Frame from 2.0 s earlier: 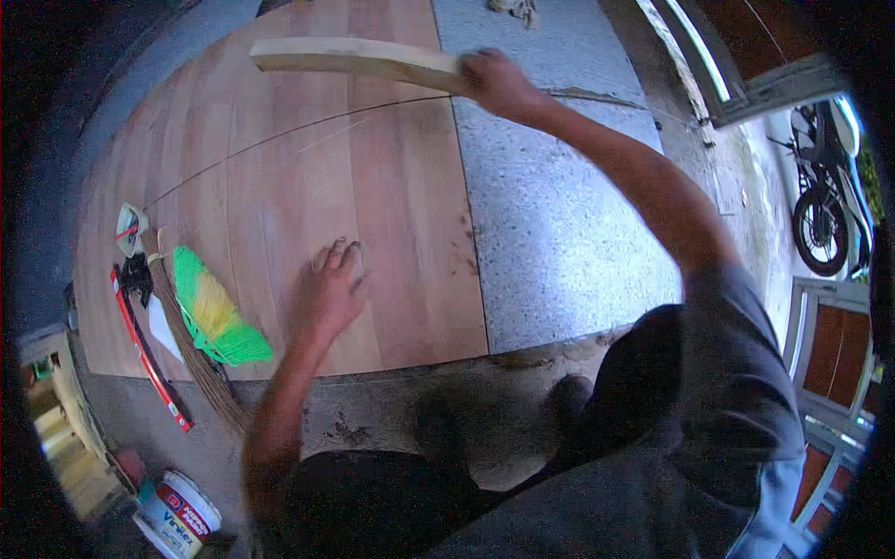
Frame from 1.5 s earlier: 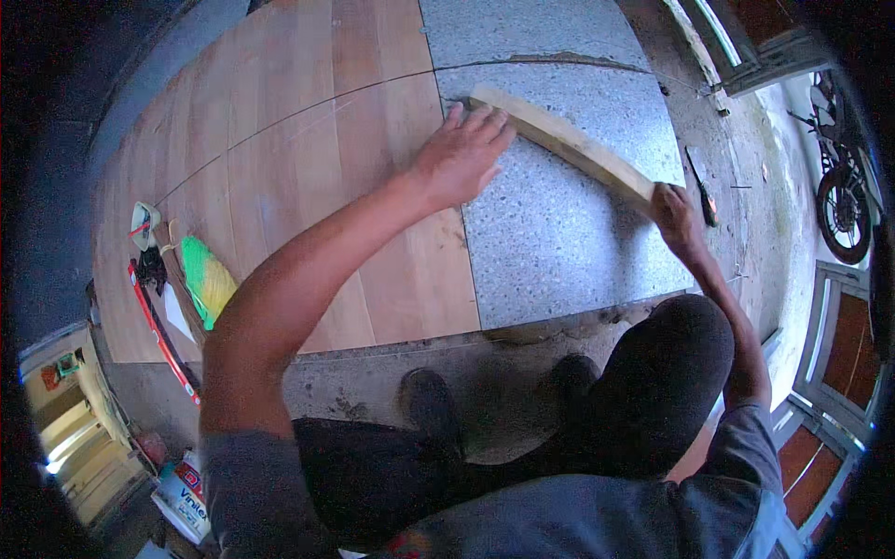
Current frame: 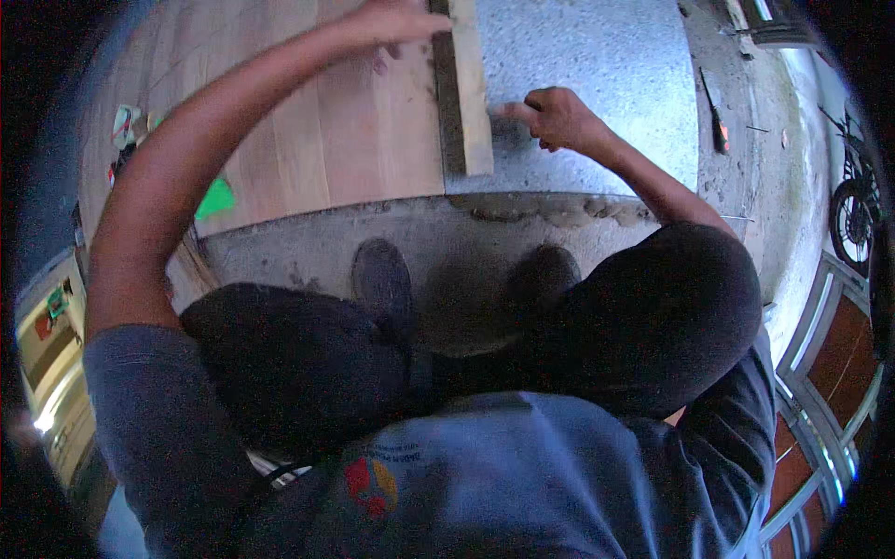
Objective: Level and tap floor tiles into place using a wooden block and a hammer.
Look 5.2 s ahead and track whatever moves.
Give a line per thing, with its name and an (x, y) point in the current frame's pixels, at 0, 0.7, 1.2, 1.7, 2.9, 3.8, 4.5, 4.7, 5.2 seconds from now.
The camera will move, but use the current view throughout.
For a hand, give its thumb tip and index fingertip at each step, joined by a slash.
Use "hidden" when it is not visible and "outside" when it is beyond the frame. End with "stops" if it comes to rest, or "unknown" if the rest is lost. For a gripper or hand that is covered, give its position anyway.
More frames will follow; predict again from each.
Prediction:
long wooden block: (467, 77) (467, 77) (467, 77) (467, 77) (467, 77) (467, 77) outside outside outside
hammer with yellow and black handle: hidden hidden hidden hidden hidden outside (727, 119) (713, 88) (648, 17)
left hand: (446, 30)/(423, 30) (411, 181)/(420, 155) (452, 190)/(461, 164) (268, 159)/(252, 142) (200, 252)/(183, 250) (394, 56)/(417, 18) (529, 9)/outside outside outside
right hand: (505, 105)/(535, 127) (513, 44)/(517, 43) (447, 22)/(456, 19) (457, 46)/(459, 47) (322, 130)/(340, 115) outside (710, 106)/(709, 110) (699, 72)/(699, 83) (632, 0)/(642, 8)

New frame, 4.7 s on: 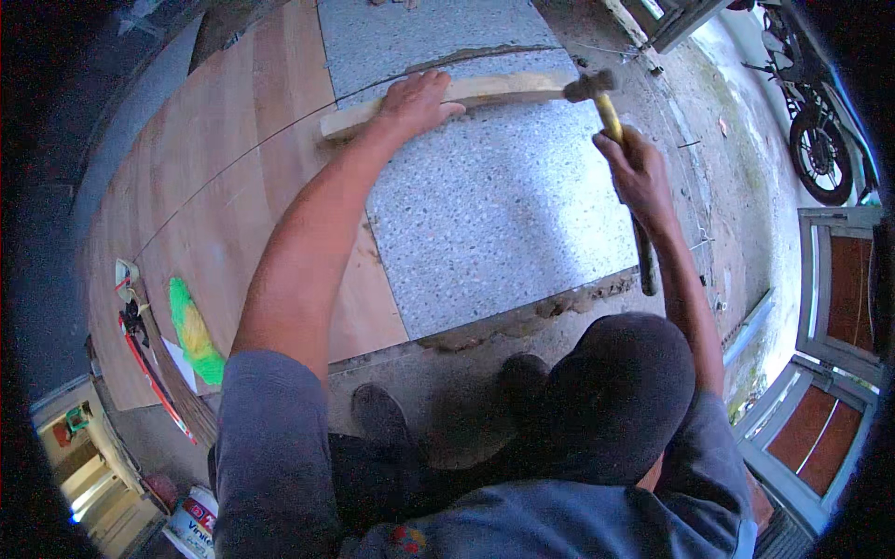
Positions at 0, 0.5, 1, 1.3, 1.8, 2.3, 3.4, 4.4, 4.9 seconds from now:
long wooden block: (450, 94) (457, 78) (452, 83) (453, 86) (454, 86) (452, 86) (468, 83) stops
hammer with yellow and black handle: (620, 147) (542, 98) (515, 87) (508, 87) (509, 87) (525, 93) (546, 85) (558, 76) (538, 88)
right hand: (599, 140)/(606, 148) (521, 89)/(534, 90) (495, 84)/(512, 91) (491, 84)/(508, 92) (495, 86)/(511, 96) (506, 89)/(523, 98) (529, 79)/(543, 91) (542, 70)/(556, 85) (524, 83)/(539, 91)

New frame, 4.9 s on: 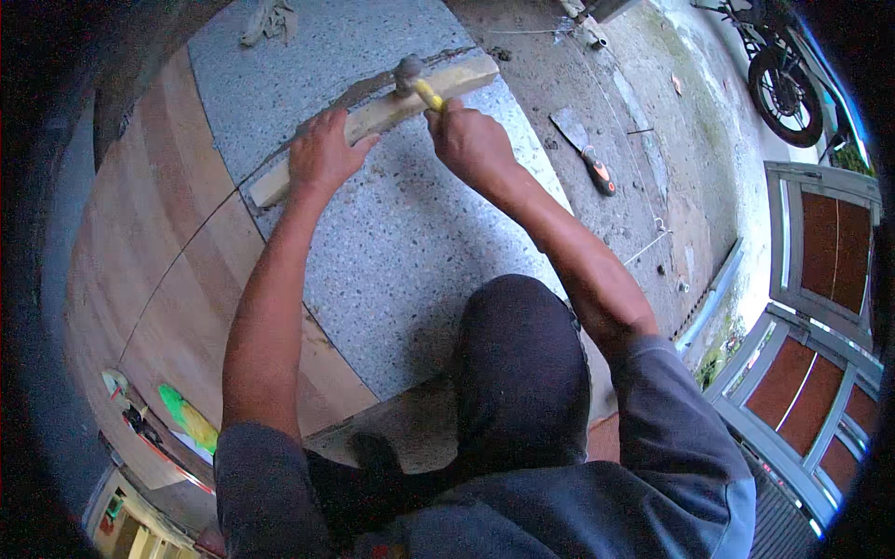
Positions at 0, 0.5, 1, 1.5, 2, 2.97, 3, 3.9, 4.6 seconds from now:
long wooden block: (375, 117) (382, 114) (391, 106) (411, 125) (400, 140) (392, 132) (392, 132) (399, 162) (398, 159)
hammer with yellow and black handle: (452, 117) (459, 125) (459, 122) (484, 134) (473, 144) (491, 156) (490, 155) (496, 171) (500, 184)
left hand: (372, 137)/(341, 118) (379, 133)/(350, 117) (382, 131)/(353, 108) (403, 159)/(378, 139) (400, 165)/(370, 139) (396, 164)/(367, 144) (398, 167)/(368, 146) (398, 191)/(370, 173) (403, 194)/(372, 175)
right hand: (433, 117)/(454, 119) (432, 121)/(451, 128) (438, 117)/(460, 120) (460, 131)/(482, 139) (454, 148)/(475, 152) (466, 153)/(487, 155) (469, 155)/(488, 158) (476, 174)/(497, 179) (484, 184)/(503, 188)

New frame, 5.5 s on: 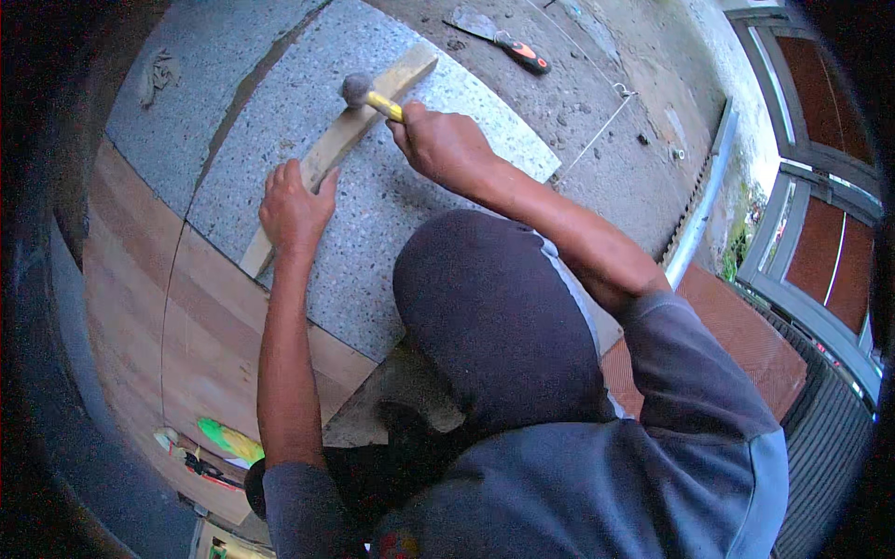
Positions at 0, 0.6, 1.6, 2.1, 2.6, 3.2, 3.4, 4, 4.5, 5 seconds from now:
long wooden block: (330, 148) (332, 170) (401, 232) (419, 231) (374, 284) (374, 284) (374, 284) (362, 254) (409, 245) (420, 241)
hammer with yellow and black handle: (411, 120) (431, 110) (470, 148) (496, 127) (544, 115) (550, 122) (555, 114) (547, 138) (555, 140) (515, 191)
left hand: (332, 172)/(296, 168) (337, 171)/(301, 165) (369, 208)/(337, 195) (364, 223)/(327, 212) (376, 358)/(365, 343) (382, 373)/(375, 352) (381, 371)/(374, 350) (327, 248)/(290, 226) (401, 238)/(370, 219) (398, 246)/(370, 228)
right hand: (391, 125)/(414, 121) (411, 122)/(434, 114) (436, 156)/(457, 144) (471, 137)/(491, 130) (526, 129)/(543, 120) (533, 133)/(545, 125) (532, 123)/(551, 115) (526, 142)/(541, 139) (536, 143)/(551, 143) (496, 202)/(515, 195)

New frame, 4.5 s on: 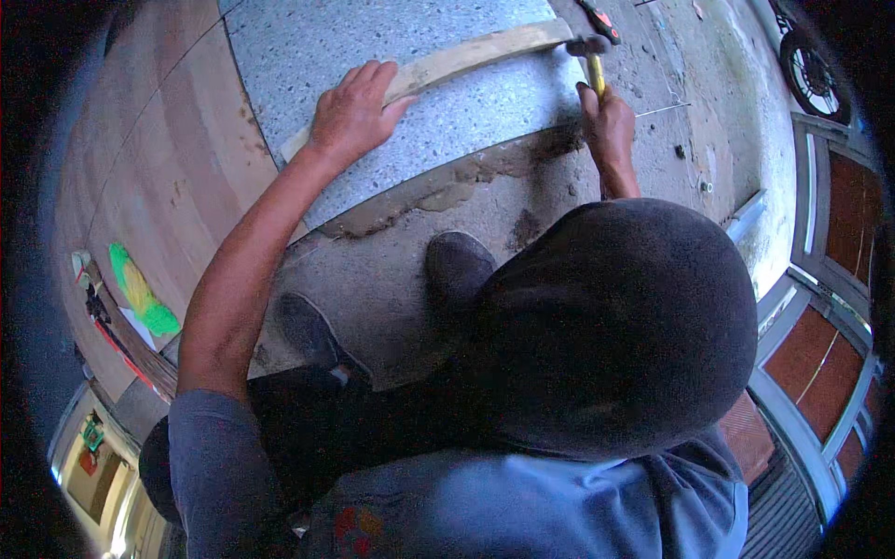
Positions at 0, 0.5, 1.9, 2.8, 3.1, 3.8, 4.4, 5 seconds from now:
long wooden block: (424, 73) (437, 75) (441, 73) (457, 72) (473, 80) (478, 65) (476, 66) (466, 58)
hammer with yellow and black handle: (601, 95) (549, 100) (528, 96) (523, 94) (533, 104) (546, 106) (531, 102) (527, 87)
left hand: (410, 100)/(392, 67) (403, 110)/(385, 78) (403, 120)/(387, 88) (399, 114)/(382, 85) (403, 117)/(388, 90) (396, 90)/(397, 57) stops
right hand: (583, 87)/(596, 99) (526, 98)/(546, 107) (514, 91)/(531, 102) (506, 93)/(522, 102) (517, 101)/(533, 111) (528, 102)/(544, 114) (514, 98)/(529, 109) (510, 83)/(523, 95)

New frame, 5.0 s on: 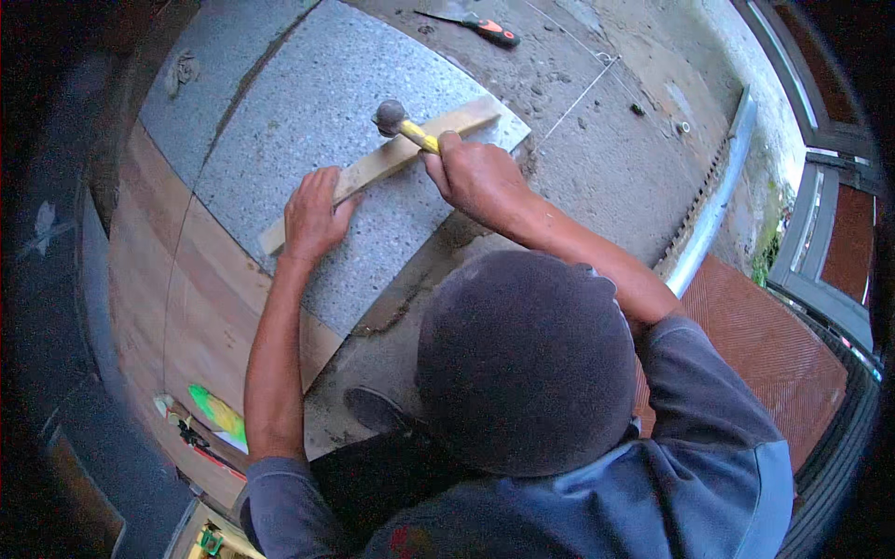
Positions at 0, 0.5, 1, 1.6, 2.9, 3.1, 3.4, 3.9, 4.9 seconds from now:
long wooden block: (378, 164) (355, 150) (352, 149) (331, 141) (310, 132) (310, 132) (338, 157) (357, 166) (355, 170)
hammer with yellow and black handle: (446, 151) (421, 120) (430, 112) (414, 100) (375, 83) (377, 88) (408, 111) (438, 134) (442, 138)
left hand: (353, 198)/(334, 174) (338, 188)/(318, 170) (340, 186)/(319, 172) (324, 176)/(299, 165) (304, 167)/(281, 153) (305, 162)/(280, 150) (326, 194)/(302, 175) (340, 204)/(319, 184) (344, 202)/(321, 185)
right hand: (428, 159)/(449, 158) (403, 126)/(427, 128) (413, 122)/(438, 123) (395, 107)/(420, 109) (358, 91)/(380, 90) (360, 94)/(383, 92) (390, 119)/(417, 118) (421, 142)/(442, 139) (425, 141)/(446, 142)

